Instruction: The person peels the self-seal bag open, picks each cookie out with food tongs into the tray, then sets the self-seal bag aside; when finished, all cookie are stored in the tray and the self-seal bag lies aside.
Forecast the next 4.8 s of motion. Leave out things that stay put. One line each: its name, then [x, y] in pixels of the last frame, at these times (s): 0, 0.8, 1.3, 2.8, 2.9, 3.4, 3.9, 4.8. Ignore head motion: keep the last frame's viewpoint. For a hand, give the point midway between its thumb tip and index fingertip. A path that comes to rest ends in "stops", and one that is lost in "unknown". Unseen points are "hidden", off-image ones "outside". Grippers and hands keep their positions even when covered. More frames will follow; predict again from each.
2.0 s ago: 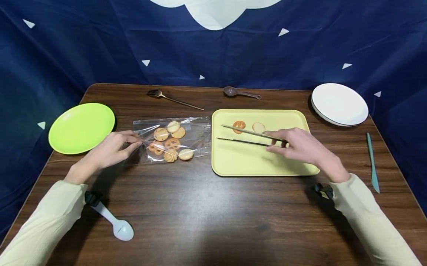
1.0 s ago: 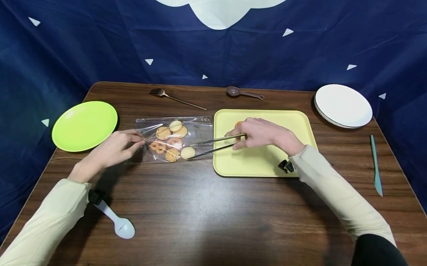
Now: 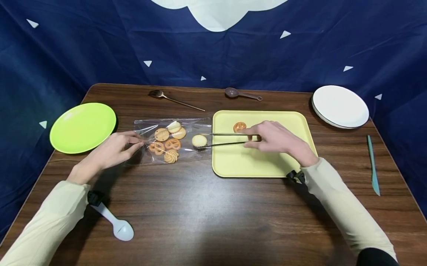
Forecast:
metal food tongs: [228, 139] [306, 137] [307, 139] [206, 134] [206, 134] [206, 133] [220, 137] [231, 139]
pale round cookie: [199, 140] [273, 128] [277, 130] stops
round chocolate chip cookie: [179, 134] [179, 134] [179, 134] [179, 134] [179, 134] [180, 133] [194, 136] [201, 139]
pale round cookie: [174, 127] [174, 127] [174, 127] [174, 127] [174, 127] [174, 127] [187, 131] [192, 134]
right hand: [236, 140] [310, 142] [313, 146] [211, 137] [211, 137] [213, 136] [228, 138] [238, 140]

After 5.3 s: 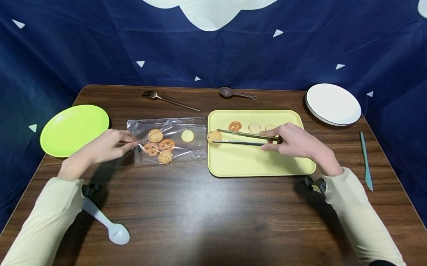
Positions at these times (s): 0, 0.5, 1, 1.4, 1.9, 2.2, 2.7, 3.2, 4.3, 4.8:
metal food tongs: [246, 139] [268, 147] [266, 145] [231, 139] [212, 137] [211, 138] [216, 138] [247, 139] [284, 150] [236, 143]
round chocolate chip cookie: [214, 137] [234, 144] stops
pale round cookie: [187, 136] [187, 136] [187, 136] [187, 136] [187, 136] [187, 136] [190, 135] [217, 132] [254, 144] [254, 144]
right hand: [255, 142] [275, 152] [272, 148] [241, 143] [221, 144] [219, 143] [223, 142] [255, 144] [288, 157] [242, 147]

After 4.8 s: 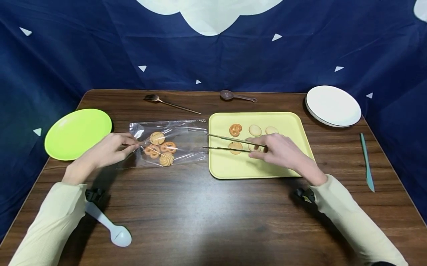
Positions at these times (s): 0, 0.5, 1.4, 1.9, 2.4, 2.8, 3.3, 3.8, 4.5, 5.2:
metal food tongs: [236, 145] [204, 141] [196, 142] [215, 140] [266, 142] [303, 152] [306, 152] [245, 142] [203, 141] [193, 149]
pretzel-shaped cookie: [168, 148] [168, 148] [170, 144] [187, 141] [233, 137] [268, 143] [271, 145] stops
right hand: [242, 148] [210, 142] [201, 143] [222, 142] [273, 145] [309, 157] [310, 158] [253, 146] [210, 141] [199, 150]

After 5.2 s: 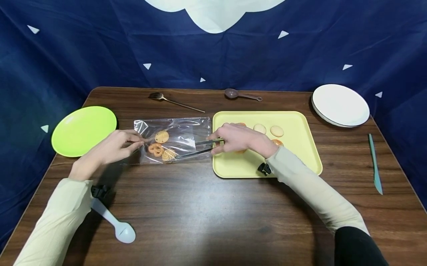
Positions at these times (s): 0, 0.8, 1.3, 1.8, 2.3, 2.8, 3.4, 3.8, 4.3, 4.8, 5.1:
metal food tongs: [196, 148] [218, 140] [263, 149] [275, 165] [258, 151] [216, 139] [189, 137] [188, 135] [196, 137] [224, 138] [262, 149]
swirl butter cookie: [169, 155] [189, 143] [231, 147] [242, 164] stops
round chocolate chip cookie: [161, 137] [161, 137] [161, 137] [161, 137] [161, 137] [161, 137] [161, 137] [162, 135] [169, 136] [194, 135] [228, 144]
right hand: [202, 148] [224, 141] [271, 152] [283, 168] [266, 156] [222, 142] [193, 137] [192, 139] [200, 138] [231, 142] [269, 153]

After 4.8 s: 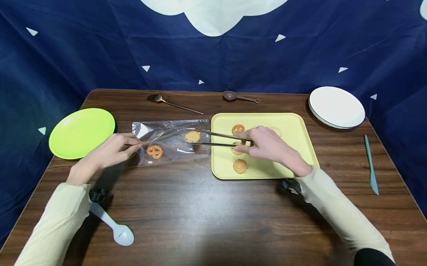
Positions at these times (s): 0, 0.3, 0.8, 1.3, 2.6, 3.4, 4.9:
metal food tongs: [222, 140] [260, 150] [295, 167] [298, 166] [187, 147] [195, 146] [314, 175]
round chocolate chip cookie: [192, 137] [227, 146] [259, 161] stops
pretzel-shaped cookie: [155, 151] [155, 151] [155, 151] [155, 151] [155, 151] [169, 146] [276, 162]
right hand: [229, 144] [267, 154] [302, 171] [304, 170] [194, 145] [202, 147] [321, 185]

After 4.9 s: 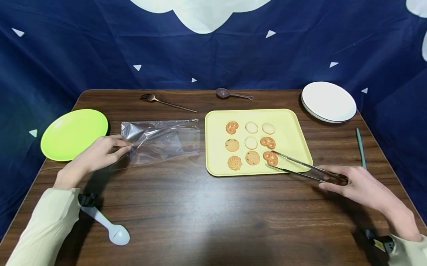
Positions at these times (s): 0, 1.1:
metal food tongs: [307, 169] [331, 151]
right hand: [314, 179] [336, 165]

